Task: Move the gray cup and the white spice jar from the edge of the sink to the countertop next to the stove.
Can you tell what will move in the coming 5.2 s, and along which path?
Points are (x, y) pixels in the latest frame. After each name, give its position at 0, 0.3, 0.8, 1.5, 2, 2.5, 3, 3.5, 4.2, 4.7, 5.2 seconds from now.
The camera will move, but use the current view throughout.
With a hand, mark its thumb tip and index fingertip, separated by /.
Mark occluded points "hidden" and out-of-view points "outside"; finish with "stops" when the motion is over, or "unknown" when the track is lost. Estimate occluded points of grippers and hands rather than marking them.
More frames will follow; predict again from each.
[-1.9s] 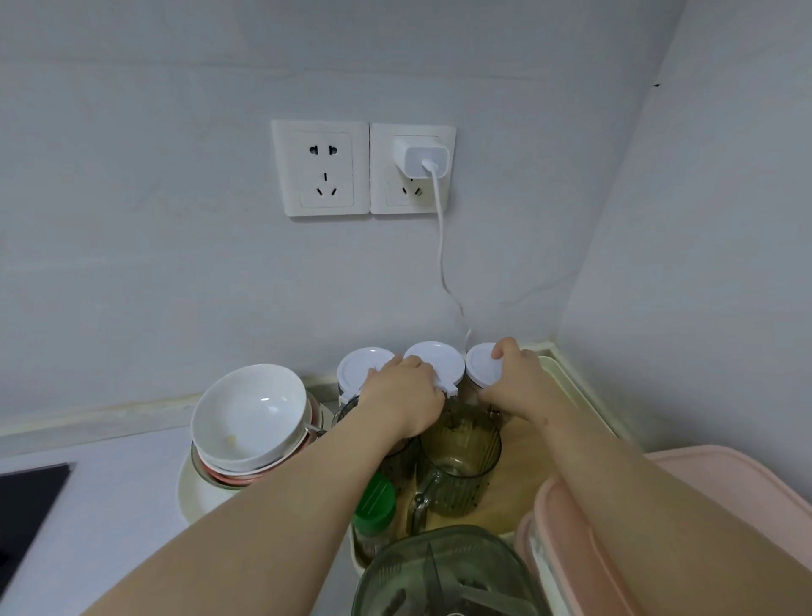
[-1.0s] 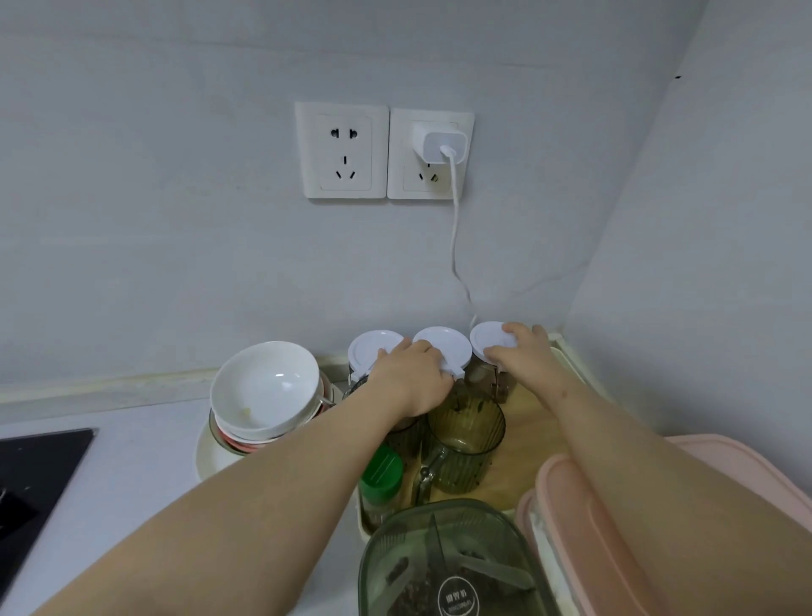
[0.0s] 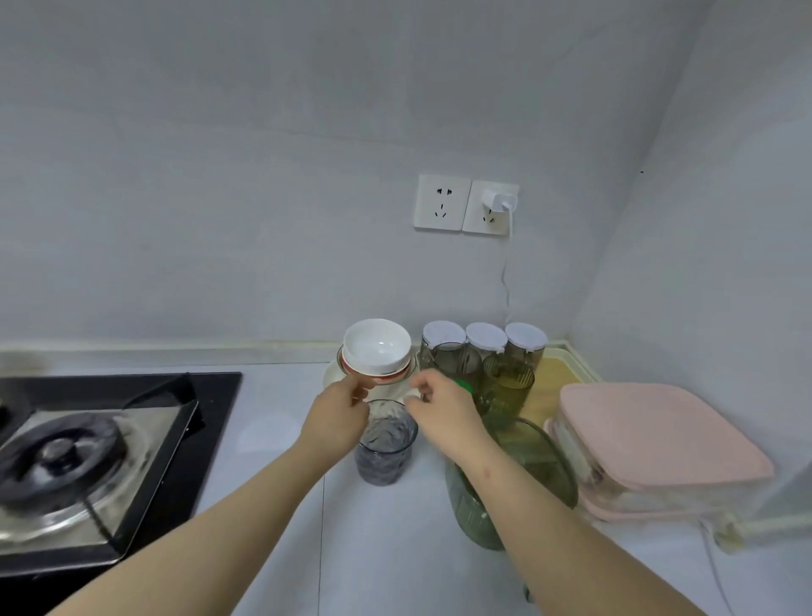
gray textured glass cup: (384, 445) (382, 445) (377, 446) (376, 441) (494, 320) (567, 349) (551, 385) (544, 388) (545, 388) (548, 385) (551, 392)
left hand: (356, 402)/(374, 381) (343, 425)/(355, 396) (327, 438)/(339, 423) (320, 381)/(330, 364) (428, 318)/(432, 299) (509, 358)/(516, 339) (517, 377)/(504, 351) (517, 377)/(502, 348) (528, 390)/(504, 348) (529, 388)/(506, 348) (481, 329)/(473, 302)
right hand: (409, 392)/(406, 379) (389, 433)/(403, 402) (353, 455)/(388, 388) (357, 448)/(372, 385) (479, 321)/(505, 274) (549, 348)/(574, 315) (542, 391)/(556, 346) (542, 407)/(547, 351) (538, 409)/(533, 356) (538, 384)/(530, 358) (510, 314)/(511, 299)

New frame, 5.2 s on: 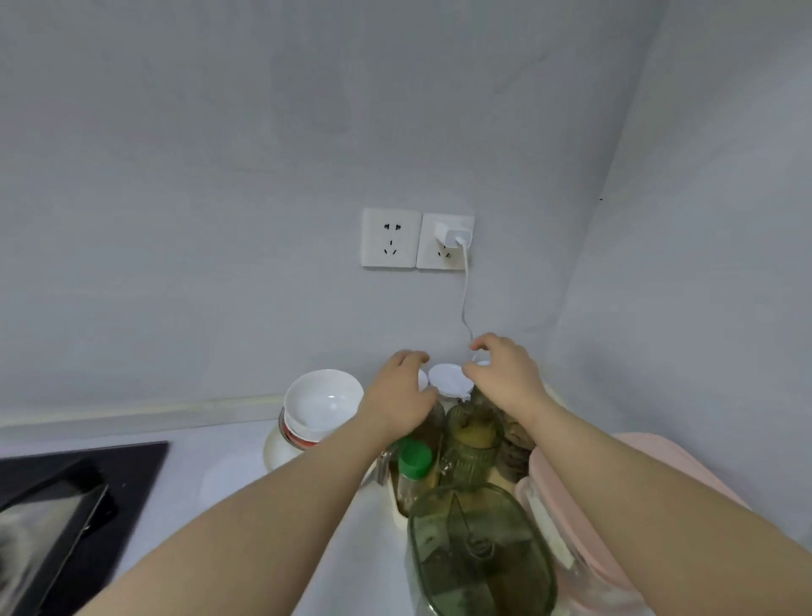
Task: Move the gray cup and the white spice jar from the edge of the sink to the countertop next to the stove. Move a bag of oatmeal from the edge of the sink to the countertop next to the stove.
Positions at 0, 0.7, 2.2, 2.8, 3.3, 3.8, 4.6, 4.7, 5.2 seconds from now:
left hand: (432, 382)/(424, 349) outside unknown
right hand: (465, 361)/(467, 342) outside unknown

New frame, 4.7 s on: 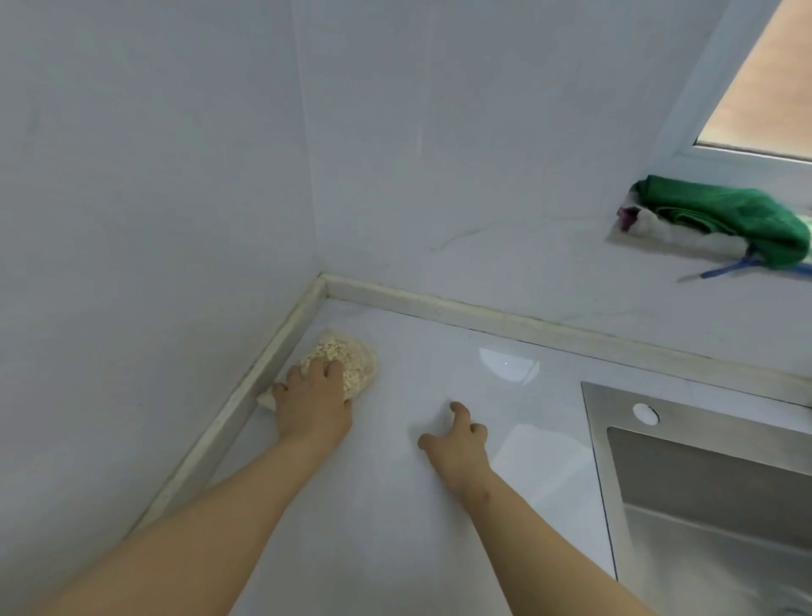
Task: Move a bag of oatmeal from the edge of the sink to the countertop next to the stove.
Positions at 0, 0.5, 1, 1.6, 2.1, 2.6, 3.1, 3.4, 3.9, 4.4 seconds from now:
clear bag of oatmeal: (327, 370) (361, 416) (443, 499) (476, 573) outside hidden hidden hidden hidden hidden
left hand: (345, 391)/(333, 359) (369, 411)/(360, 397) (451, 449)/(426, 455) (471, 516)/(438, 499) outside unknown
right hand: (424, 432)/(450, 399) (437, 431)/(444, 416) (457, 462)/(464, 454) (512, 542)/(509, 541) outside unknown

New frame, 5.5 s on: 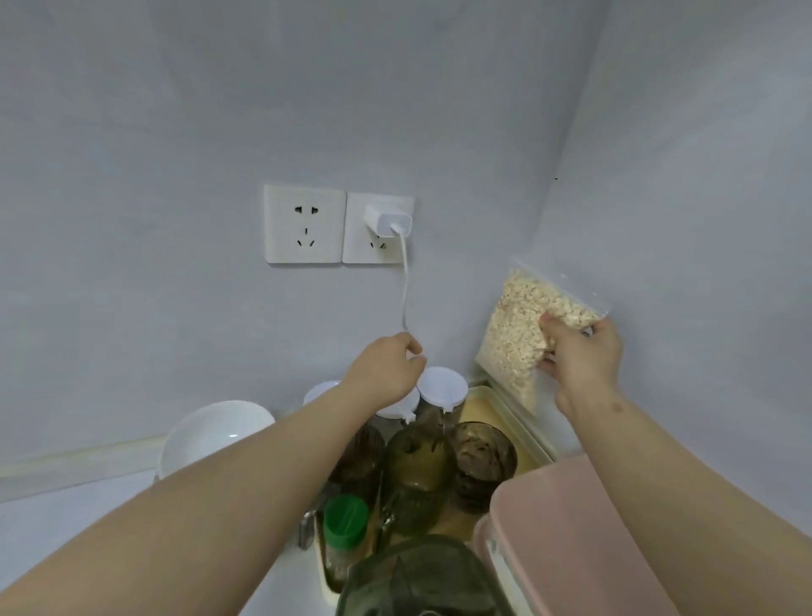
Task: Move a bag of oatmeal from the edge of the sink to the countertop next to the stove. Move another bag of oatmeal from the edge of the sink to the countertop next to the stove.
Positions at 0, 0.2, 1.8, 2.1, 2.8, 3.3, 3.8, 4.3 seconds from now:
clear bag of oatmeal: (533, 333) (531, 358) hidden (505, 402) (505, 402) hidden hidden hidden
left hand: (421, 348)/(419, 343) (444, 376)/(436, 361) (449, 390)/(436, 374) (432, 353)/(429, 348) outside unknown
right hand: (540, 314)/(558, 305) (531, 339)/(549, 336) unknown

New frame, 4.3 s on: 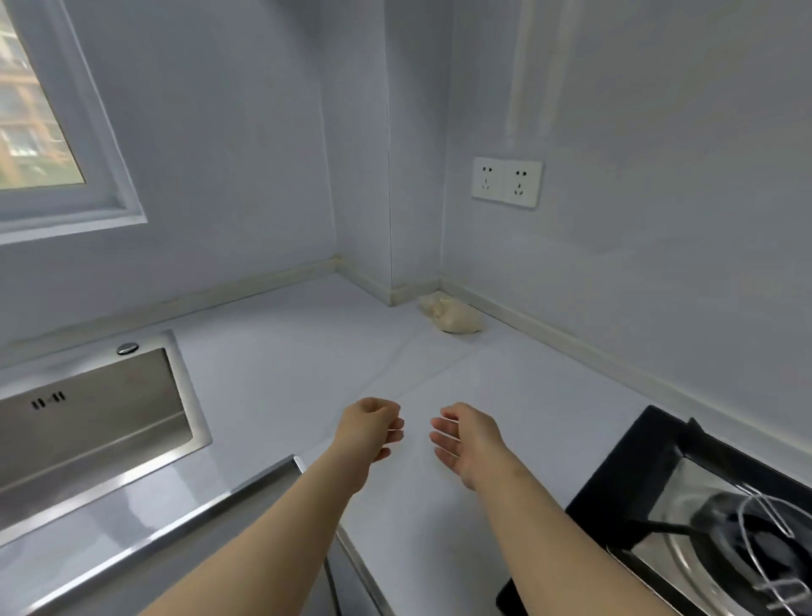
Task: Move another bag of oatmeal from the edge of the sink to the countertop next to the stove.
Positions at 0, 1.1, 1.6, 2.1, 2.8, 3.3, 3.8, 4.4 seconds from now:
clear bag of oatmeal: (452, 314) (448, 313) (432, 329) (408, 350) (422, 321) (427, 357) (469, 417) hidden
left hand: (393, 406)/(401, 408) (393, 325)/(396, 325) (401, 325)/(404, 332) (401, 331)/(403, 334) (408, 284)/(422, 287) (417, 317)/(421, 329) (449, 363)/(451, 373) outside
right hand: (445, 414)/(436, 415) (446, 308)/(470, 315) (434, 331)/(439, 327) (405, 346)/(406, 345) (419, 296)/(426, 297) (432, 308)/(437, 319) (470, 371)/(480, 379) unknown

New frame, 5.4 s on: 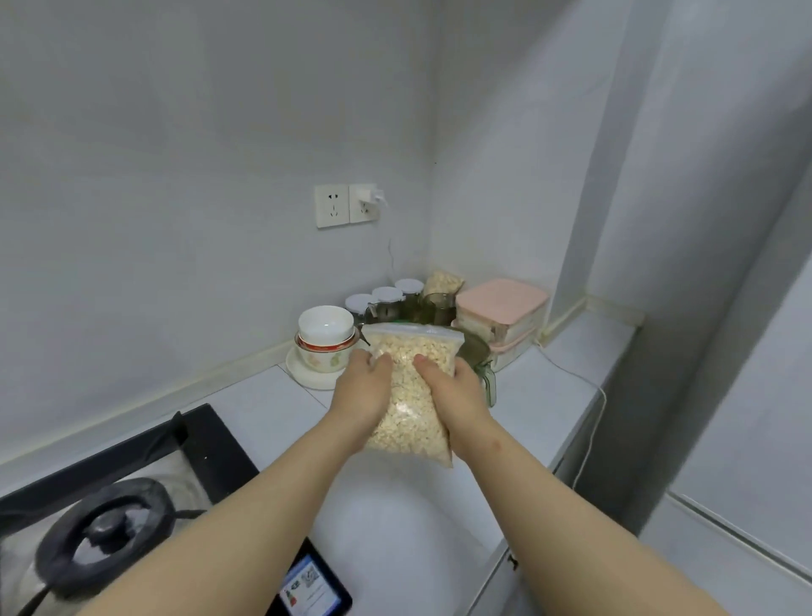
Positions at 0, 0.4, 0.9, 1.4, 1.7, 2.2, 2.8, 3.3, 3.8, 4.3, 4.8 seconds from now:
clear bag of oatmeal: (411, 391) (428, 296) (445, 257) (463, 254) (459, 272) (456, 277) (459, 284) (460, 286) (461, 294) stops
left hand: (383, 350)/(384, 357) (409, 260)/(407, 269) (423, 238)/(420, 244) (448, 272)/(439, 265) (446, 294)/(433, 286) stops
right hand: (416, 356)/(420, 354) (432, 261)/(418, 276) (448, 236)/(444, 240) (465, 238)/(465, 236) (461, 259)/(462, 257) (455, 273)/(451, 267) (465, 279)/(461, 273) (452, 277)/(453, 279) (455, 291)/(461, 276) (455, 283)/(456, 284) (471, 273)/(464, 262)

